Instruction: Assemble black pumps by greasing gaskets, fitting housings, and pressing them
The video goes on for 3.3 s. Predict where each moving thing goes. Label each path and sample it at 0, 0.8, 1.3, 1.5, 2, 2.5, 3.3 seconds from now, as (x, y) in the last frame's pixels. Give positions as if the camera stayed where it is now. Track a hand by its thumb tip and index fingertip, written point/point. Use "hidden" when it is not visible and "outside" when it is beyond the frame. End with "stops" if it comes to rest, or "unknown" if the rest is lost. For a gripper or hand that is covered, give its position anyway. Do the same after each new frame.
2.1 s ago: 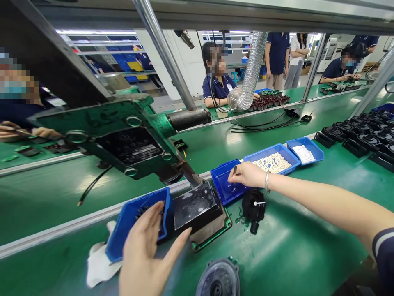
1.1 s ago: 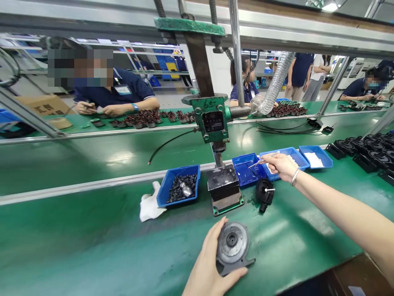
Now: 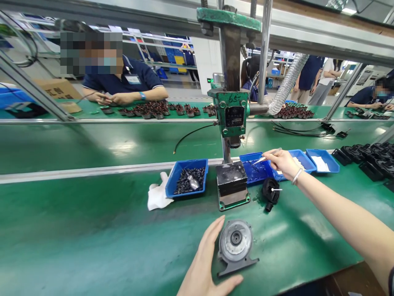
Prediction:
metal tweezers: (265, 157) (246, 260) (239, 263) (247, 251) (247, 217) (259, 210) (243, 265)
black ring gasket: hidden (232, 245) (234, 244) (235, 243) (235, 242) (236, 240) (239, 240)
left hand: (234, 270)/(222, 224) (227, 271)/(217, 237) (228, 275)/(230, 255) (228, 273)/(231, 256) (227, 274)/(231, 260) (227, 271)/(230, 261) (229, 270)/(232, 261)
right hand: (263, 154)/(265, 164) (257, 269)/(244, 268) (246, 269)/(237, 269) (246, 261)/(240, 266) (248, 219)/(243, 221) (255, 213)/(252, 218) (264, 286)/(250, 284)

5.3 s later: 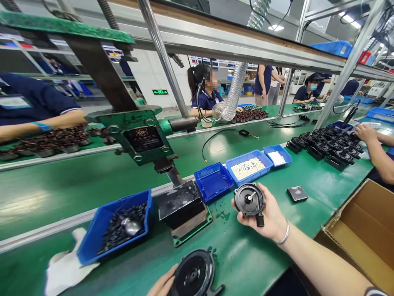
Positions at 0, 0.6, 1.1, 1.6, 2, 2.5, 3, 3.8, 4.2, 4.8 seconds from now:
black pump body with mounting bracket: hidden hidden (201, 281) (202, 295) outside outside outside outside outside outside
black pump cover with nozzles: (249, 201) (246, 207) (225, 226) (189, 267) outside outside (187, 295) (190, 293) (193, 288) (200, 279)
right hand: (255, 184)/(244, 191) (248, 198)/(238, 199) (222, 215)/(216, 218) (185, 262)/(185, 257) (194, 291)/(182, 281) (196, 290)/(188, 276) (201, 289)/(189, 280) (198, 291)/(191, 265) (194, 290)/(184, 268) (210, 256)/(208, 231)

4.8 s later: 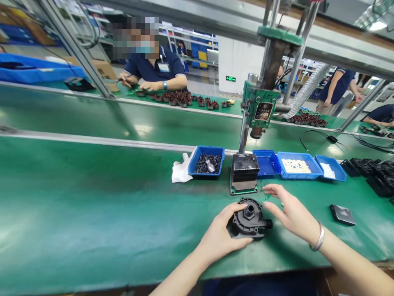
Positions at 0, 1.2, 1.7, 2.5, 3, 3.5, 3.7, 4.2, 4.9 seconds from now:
black pump body with mounting bracket: (241, 225) (247, 158) (249, 158) (249, 159) (250, 160) (250, 161) (253, 211) (253, 236) (250, 238)
black pump cover with nozzles: (250, 217) (251, 151) (252, 151) (251, 151) (252, 152) (252, 153) (258, 202) (264, 226) (263, 226)
press lever with red knob: (300, 49) (327, 136) (325, 136) (324, 137) (325, 120) (326, 106) (296, 67) stops
left hand: (248, 242)/(247, 207) (252, 166)/(245, 146) (254, 165)/(246, 146) (256, 166)/(247, 146) (256, 165)/(247, 146) (257, 172)/(247, 150) (259, 220)/(251, 190) (262, 256)/(253, 211) (260, 257)/(254, 214)
right hand: (266, 206)/(265, 190) (306, 146)/(354, 135) (314, 145)/(364, 142) (313, 136)/(339, 117) unknown

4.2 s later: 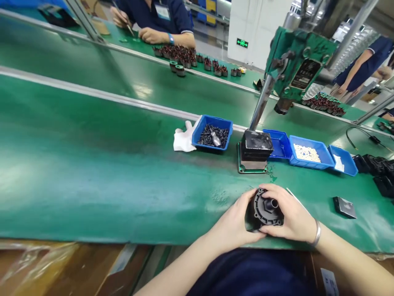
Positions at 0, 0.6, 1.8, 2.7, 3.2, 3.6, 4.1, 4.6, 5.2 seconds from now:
black pump body with mounting bracket: (256, 215) (253, 217) (336, 204) (393, 198) hidden hidden hidden hidden hidden
black pump cover with nozzles: (268, 208) (267, 208) (369, 210) outside hidden hidden hidden hidden hidden
left hand: (263, 235)/(258, 192) (261, 236)/(259, 194) (252, 220)/(255, 190) unknown
right hand: (262, 231)/(262, 198) (264, 235)/(260, 200) (322, 227)/(333, 200) (387, 194)/outside (362, 188)/(362, 182) (333, 217)/(330, 207) (305, 222)/(303, 208) stops

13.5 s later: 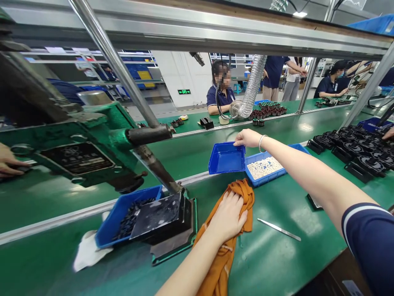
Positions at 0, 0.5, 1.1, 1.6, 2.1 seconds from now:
dark blue plastic tray: (227, 159) (226, 172) (222, 161) (224, 163) (229, 160)
orange cloth: (225, 230) (227, 255) (224, 237) (221, 233) (222, 231)
left hand: (245, 210)/(246, 203) (242, 253)/(246, 232) (241, 189)/(241, 185) (241, 206)/(243, 196) (240, 216)/(245, 202)
right hand: (234, 145)/(239, 148) (232, 159)/(235, 161) (231, 148)/(235, 150) (232, 148)/(236, 150) (237, 146)/(241, 148)

